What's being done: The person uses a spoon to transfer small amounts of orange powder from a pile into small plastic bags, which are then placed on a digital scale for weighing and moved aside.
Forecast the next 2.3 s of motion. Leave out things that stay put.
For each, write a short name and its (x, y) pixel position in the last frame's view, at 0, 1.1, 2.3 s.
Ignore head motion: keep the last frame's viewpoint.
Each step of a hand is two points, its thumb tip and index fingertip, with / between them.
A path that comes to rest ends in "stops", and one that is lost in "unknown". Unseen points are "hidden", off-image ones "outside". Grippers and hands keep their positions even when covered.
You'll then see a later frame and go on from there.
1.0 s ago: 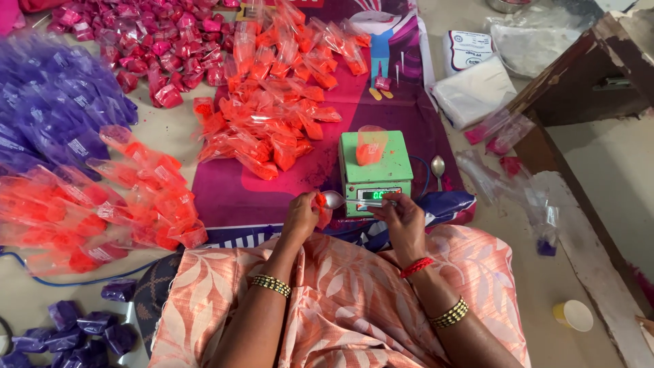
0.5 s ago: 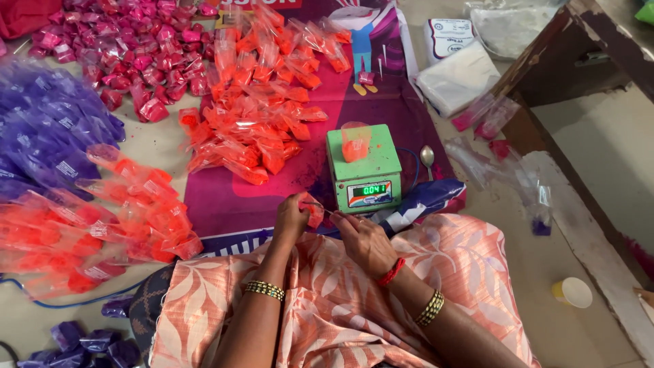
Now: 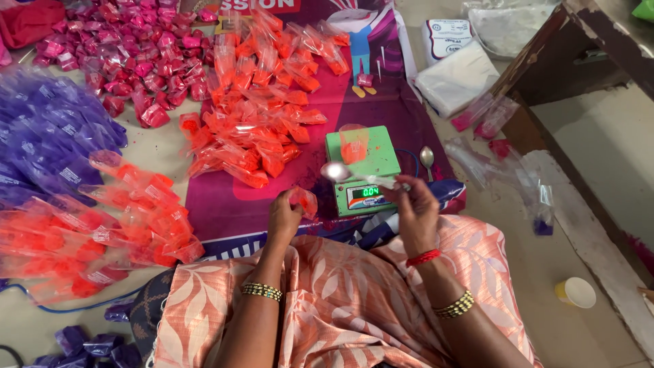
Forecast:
metal spoon: (356, 177) (362, 144) (328, 193)
right hand: (397, 187)/(395, 179) (382, 128)/(381, 121) (355, 191)/(354, 182)

